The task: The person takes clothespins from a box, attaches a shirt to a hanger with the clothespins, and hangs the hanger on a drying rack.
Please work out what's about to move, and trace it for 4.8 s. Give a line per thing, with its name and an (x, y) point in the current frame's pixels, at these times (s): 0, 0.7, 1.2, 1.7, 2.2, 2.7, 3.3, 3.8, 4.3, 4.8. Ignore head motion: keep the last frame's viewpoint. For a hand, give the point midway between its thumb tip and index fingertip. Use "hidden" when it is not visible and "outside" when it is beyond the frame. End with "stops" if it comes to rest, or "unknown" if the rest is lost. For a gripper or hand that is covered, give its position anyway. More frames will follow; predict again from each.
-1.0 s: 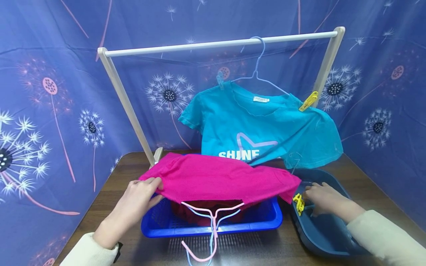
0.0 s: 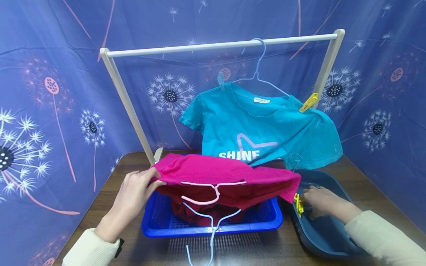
pink wire hanger: (216, 188) (216, 168) (215, 161) (215, 157) (213, 154) (214, 153) stops
translucent blue clothespin: (309, 209) (310, 205) (311, 196) (314, 185) (314, 172) (305, 158) (282, 156) (275, 157) stops
left hand: (164, 183) (163, 175) (164, 170) (165, 169) stops
right hand: (313, 215) (316, 210) (316, 196) (321, 190) (327, 175) (319, 158) (296, 155) (284, 156) (282, 156) (279, 156)

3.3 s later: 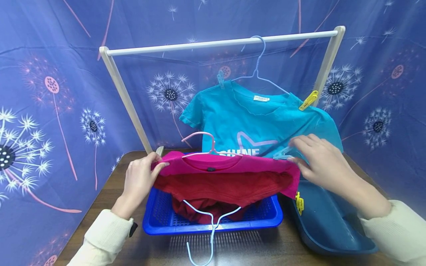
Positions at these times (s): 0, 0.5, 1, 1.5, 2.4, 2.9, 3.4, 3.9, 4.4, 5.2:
pink wire hanger: (214, 150) (213, 149) (214, 149) (213, 149) (212, 140) stops
translucent blue clothespin: (282, 154) (274, 155) (273, 156) (272, 155) (270, 150) stops
left hand: (166, 164) (167, 164) (167, 164) (166, 165) (153, 162) stops
right hand: (296, 153) (284, 154) (282, 155) (279, 154) (281, 150) (302, 157) (307, 170) (313, 190) (307, 206) (316, 205)

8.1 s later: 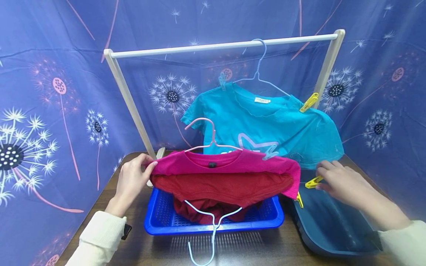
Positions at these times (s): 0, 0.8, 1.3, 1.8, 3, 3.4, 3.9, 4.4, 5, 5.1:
magenta T-shirt: (222, 164) (221, 164) (221, 164) (220, 164) (242, 158) stops
yellow clothespin: (314, 182) (300, 177) (278, 176) (251, 177) (199, 167) (185, 159) (174, 153) hidden hidden hidden
right hand: (323, 186) (305, 183) (285, 182) (259, 180) (205, 165) (190, 156) (179, 146) (171, 145) (173, 152) (175, 153)

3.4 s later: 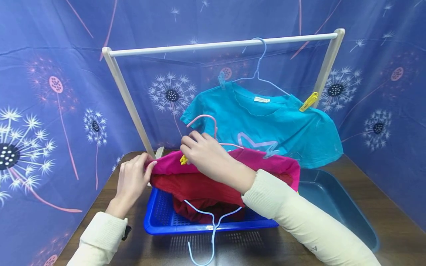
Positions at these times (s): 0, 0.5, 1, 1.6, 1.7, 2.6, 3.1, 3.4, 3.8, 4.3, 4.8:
magenta T-shirt: (243, 158) (243, 158) (243, 157) (244, 157) (244, 158) (249, 159) (221, 163) stops
yellow clothespin: (184, 159) (174, 153) hidden hidden hidden (174, 150) stops
right hand: (189, 155) (179, 145) (171, 144) (173, 151) (174, 153) (198, 159) (238, 153) (259, 147) (280, 148) (285, 159) (288, 161)

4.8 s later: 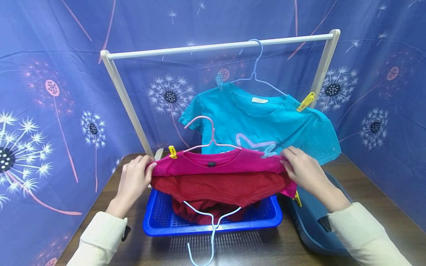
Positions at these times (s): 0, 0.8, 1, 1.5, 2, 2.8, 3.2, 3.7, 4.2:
magenta T-shirt: (220, 164) (220, 149) (222, 145) (225, 135) (227, 125) (226, 128) (227, 131) (233, 131) (235, 132)
pink wire hanger: (213, 141) (217, 114) (219, 104) (223, 81) (227, 63) (224, 71) (223, 74) (227, 76) (227, 75)
translucent blue clothespin: (269, 151) (273, 132) (276, 124) (281, 103) (286, 87) (279, 90) (278, 92) (280, 96) (280, 96)
yellow clothespin: (173, 152) (175, 127) (175, 118) (179, 97) (182, 79) (184, 86) (187, 90) (193, 89) (194, 89)
left hand: (156, 164) (155, 142) (155, 133) (159, 113) (160, 95) (166, 101) (171, 110) (173, 120) (172, 138)
right hand: (287, 161) (292, 146) (295, 139) (304, 116) (310, 99) (305, 101) (302, 103) (304, 109) (320, 114)

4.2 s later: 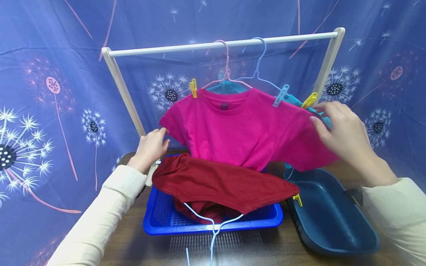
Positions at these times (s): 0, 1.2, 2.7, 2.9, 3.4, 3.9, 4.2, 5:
pale blue wire hanger: (216, 232) (216, 232) (216, 225) (217, 221) (217, 195) (216, 160) (216, 151) (216, 145)
left hand: (171, 137) (169, 179) (168, 189) (168, 190) (169, 188) (168, 184) (167, 181) (167, 178)
right hand: (320, 113) (314, 174) (305, 198) (305, 202) (310, 201) (307, 207) (310, 208) (315, 205)

